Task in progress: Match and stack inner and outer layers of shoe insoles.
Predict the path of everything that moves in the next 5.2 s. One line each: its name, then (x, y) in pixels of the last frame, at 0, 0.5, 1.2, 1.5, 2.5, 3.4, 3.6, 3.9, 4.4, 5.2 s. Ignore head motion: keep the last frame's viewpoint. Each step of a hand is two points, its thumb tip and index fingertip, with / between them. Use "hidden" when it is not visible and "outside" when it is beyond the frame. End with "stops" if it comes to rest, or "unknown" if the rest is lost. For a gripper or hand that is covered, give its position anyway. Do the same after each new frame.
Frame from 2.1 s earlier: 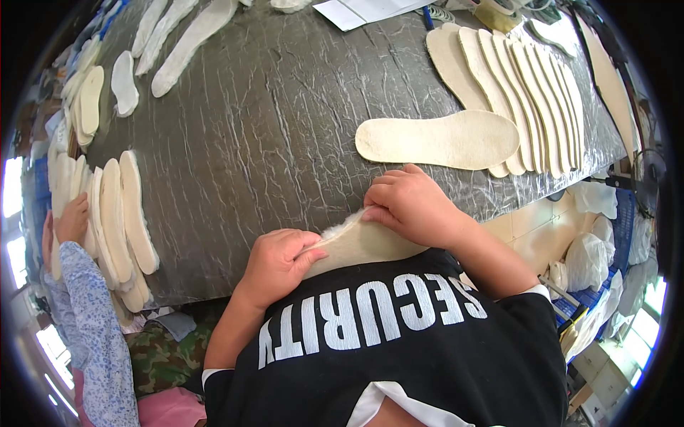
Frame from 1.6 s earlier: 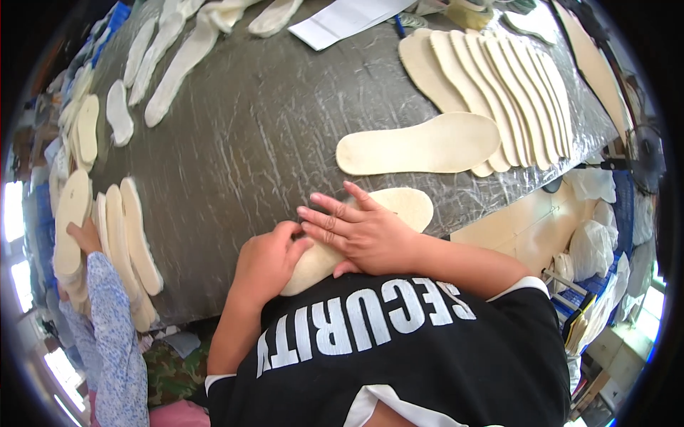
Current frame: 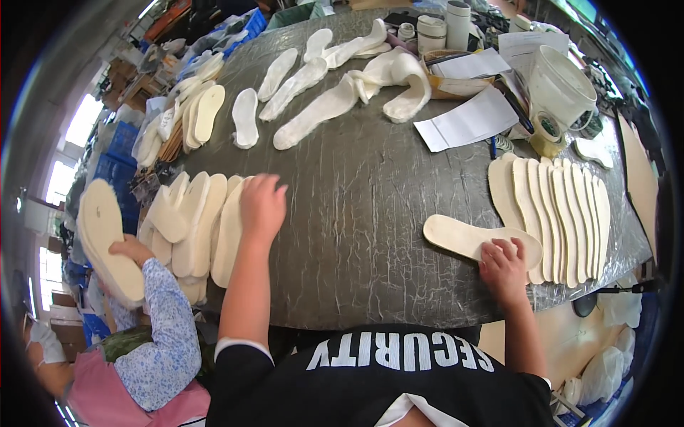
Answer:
beige foam insole layer: (479, 241) (425, 287) (423, 285) (443, 305) (386, 255) (388, 257) (390, 255) (391, 256) (410, 258) (401, 265)
white fleece insole layer: (317, 112) (338, 118) (393, 246) (393, 249) (425, 231) (428, 231) (429, 230) (429, 230) (410, 233) (405, 244)
left hand: (280, 191)/(273, 181) (311, 157)/(308, 145) (344, 277)/(333, 259) (404, 330)/(409, 289) (356, 281)/(370, 222) (359, 284)/(377, 224) (361, 281)/(381, 224) (363, 283)/(381, 224) (383, 297)/(404, 239) (362, 267)/(358, 264)
right hand: (483, 266)/(484, 255) (432, 313)/(430, 293) (468, 261)/(473, 244) (479, 312)/(483, 304) (438, 274)/(426, 259) (441, 273)/(426, 259) (442, 272)/(427, 258) (441, 271)/(427, 257) (415, 288)/(424, 230) (432, 313)/(432, 254)

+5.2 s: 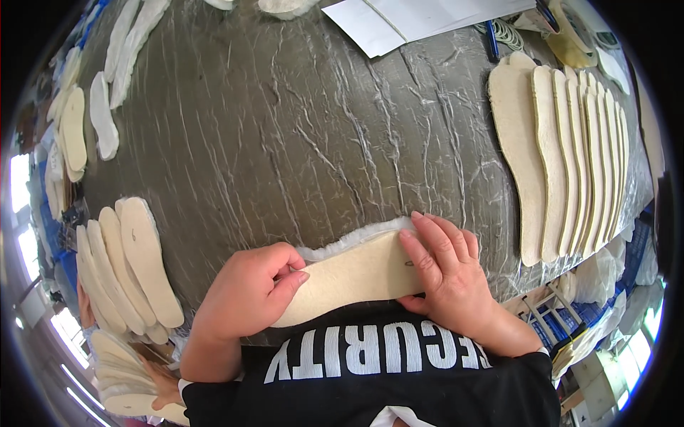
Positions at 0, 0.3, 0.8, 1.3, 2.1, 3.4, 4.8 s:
beige foam insole layer: (353, 274) (354, 274) (378, 260) (394, 264) (382, 261) (390, 279) (361, 264)
white fleece insole layer: (353, 237) (351, 239) (335, 235) (319, 261) (316, 254) (316, 268) (345, 296)
left hand: (298, 277)/(293, 272) (301, 277)/(297, 272) (283, 266)/(286, 247) (295, 231)/(304, 221) (318, 245)/(325, 245) (311, 259)/(307, 259) (218, 278)/(218, 235)
right hand: (411, 300)/(401, 234) (408, 309)/(401, 236) (368, 288)/(331, 245) (361, 285)/(362, 209) (356, 278)/(349, 226) (333, 242)/(335, 236) (360, 302)/(316, 236)

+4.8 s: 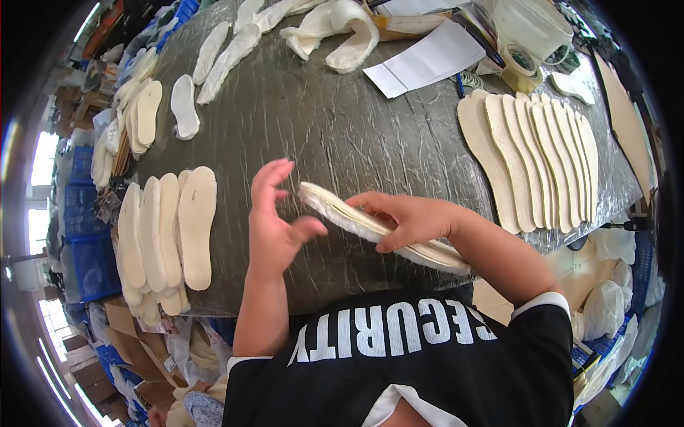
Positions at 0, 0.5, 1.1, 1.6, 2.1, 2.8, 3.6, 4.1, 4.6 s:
beige foam insole layer: (379, 224) (370, 232) hidden hidden hidden hidden hidden hidden (157, 226)
white fleece insole layer: (369, 233) (367, 259) (159, 209) (172, 200) (188, 188) (188, 188) (188, 188) hidden hidden
beige foam insole layer: hidden hidden (598, 162) (589, 164) (614, 138) (208, 164) (206, 214) (248, 246) (272, 236)
white fleece insole layer: (355, 41) (355, 41) (355, 41) (355, 41) (355, 41) (356, 29) (303, 204) (329, 214) (329, 214)
white fleece insole layer: hidden hidden hidden hidden hidden (318, 25) (318, 25) (348, 96) (340, 106)
left hand: (288, 189)/(291, 173) (331, 246)/(329, 240) (167, 240)/(157, 227) (461, 233)/(480, 222) (503, 173)/(502, 162) (229, 187)/(262, 164) (213, 213)/(259, 196) (275, 261)/(294, 245) (298, 281)/(279, 237)
right hand: (378, 253)/(348, 206) (392, 249)/(391, 232) (493, 168)/(501, 160) (580, 220)/(584, 204) (617, 175)/(617, 152) (360, 77)/(358, 73) (313, 270)/(309, 260) (386, 112)/(382, 106) (389, 121)/(394, 100)

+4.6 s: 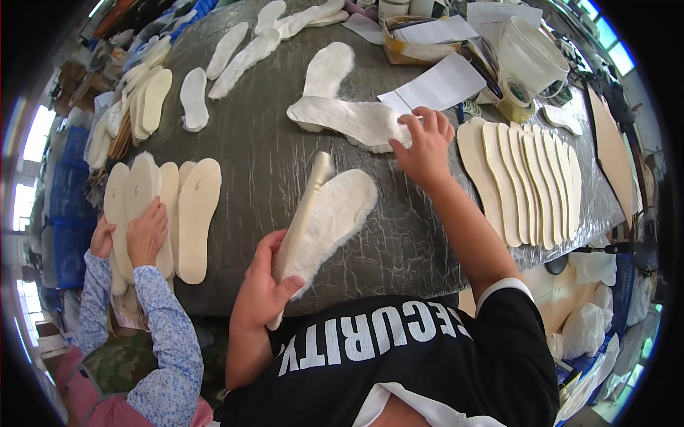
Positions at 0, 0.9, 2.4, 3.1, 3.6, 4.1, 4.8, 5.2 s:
beige foam insole layer: (301, 224) (348, 203) (346, 213) (346, 214) (346, 215) (387, 208) (409, 196) (400, 189)
white fleece insole layer: (333, 219) (367, 228) (361, 237) (359, 235) (360, 233) (327, 233) (349, 229) (344, 220)
left hand: (305, 280)/(284, 238) (310, 271)/(290, 239) (304, 268)/(298, 241) (304, 272)/(299, 240) (308, 272)/(300, 241) (355, 287)/(358, 244) (341, 259)/(349, 246) (344, 237)/(345, 228)
right hand: (396, 140)/(403, 121) (385, 222)/(375, 208) (382, 237)/(375, 227) (381, 261)/(361, 243) (382, 257)/(372, 246) (398, 267)/(381, 208) (381, 224)/(384, 227) (374, 218)/(375, 223)

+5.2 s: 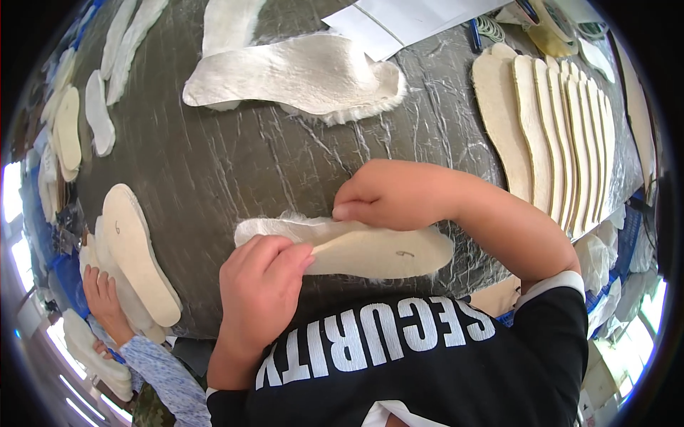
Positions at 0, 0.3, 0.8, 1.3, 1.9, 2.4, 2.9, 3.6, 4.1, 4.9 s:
beige foam insole layer: (369, 254) (352, 246) (363, 226) (355, 231) (354, 221) (351, 211) (359, 208) (351, 215) (342, 218) (318, 252)
white fleece insole layer: (305, 228) (327, 218) (307, 214) (288, 210) (286, 208) (282, 198) (288, 197) (371, 246) (344, 242) (342, 271)
left hand: (307, 263)/(303, 256) (306, 244)/(301, 232) (278, 235)/(275, 222) (269, 224)/(275, 217) (279, 223)/(284, 222) (276, 214)/(288, 215) (278, 218)/(288, 217) (282, 228)/(273, 223) (231, 226)/(238, 200) (296, 268)/(286, 254)
right hand: (345, 224)/(350, 221) (376, 221)/(361, 203) (315, 265)/(281, 231) (332, 255)/(286, 217) (331, 242)/(292, 204) (335, 234)/(301, 186) (334, 230)/(302, 183) (292, 202)/(299, 197) (311, 192)/(317, 202) (344, 266)/(358, 251)

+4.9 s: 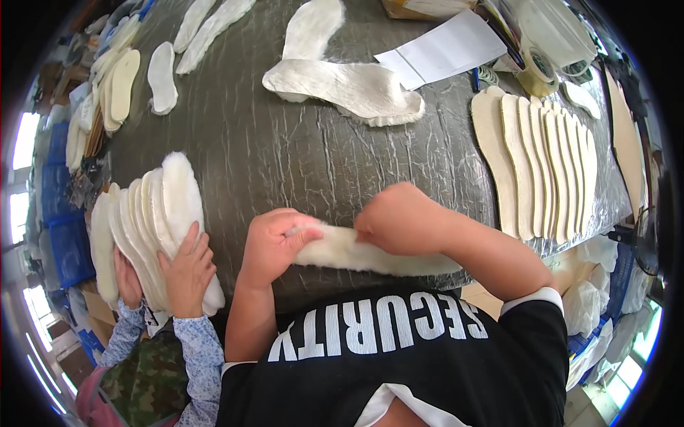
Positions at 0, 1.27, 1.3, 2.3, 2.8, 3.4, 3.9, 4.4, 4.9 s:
white fleece insole layer: (358, 251) (179, 186) (183, 189) (203, 190) stops
white fleece insole layer: (345, 90) (345, 90) (345, 90) (345, 90) (345, 90) (360, 191) (395, 228) (385, 225) (359, 237)
white fleece insole layer: (311, 32) (311, 32) (311, 32) (311, 32) (311, 32) (311, 32) (278, 92) (254, 111) (254, 111)
beige foam insole layer: hidden (584, 173) (584, 172) (623, 202) (325, 164) (252, 186) (288, 135) (325, 184) (265, 254)
left hand: (321, 238)/(315, 224) (159, 242)/(157, 224) (161, 239)/(157, 223) (504, 228)/(517, 208) (279, 130)/(348, 103) (275, 233)/(294, 184) (313, 113)/(301, 110) (338, 205)/(321, 153) (296, 310)/(246, 233)
right hand: (362, 243)/(374, 235) (563, 214)/(574, 202) (564, 215)/(574, 203) (640, 257)/(637, 250) (404, 246)/(413, 219) (387, 254)/(387, 248) (429, 285)/(425, 281) (433, 264)/(422, 261) (415, 271)/(411, 259)

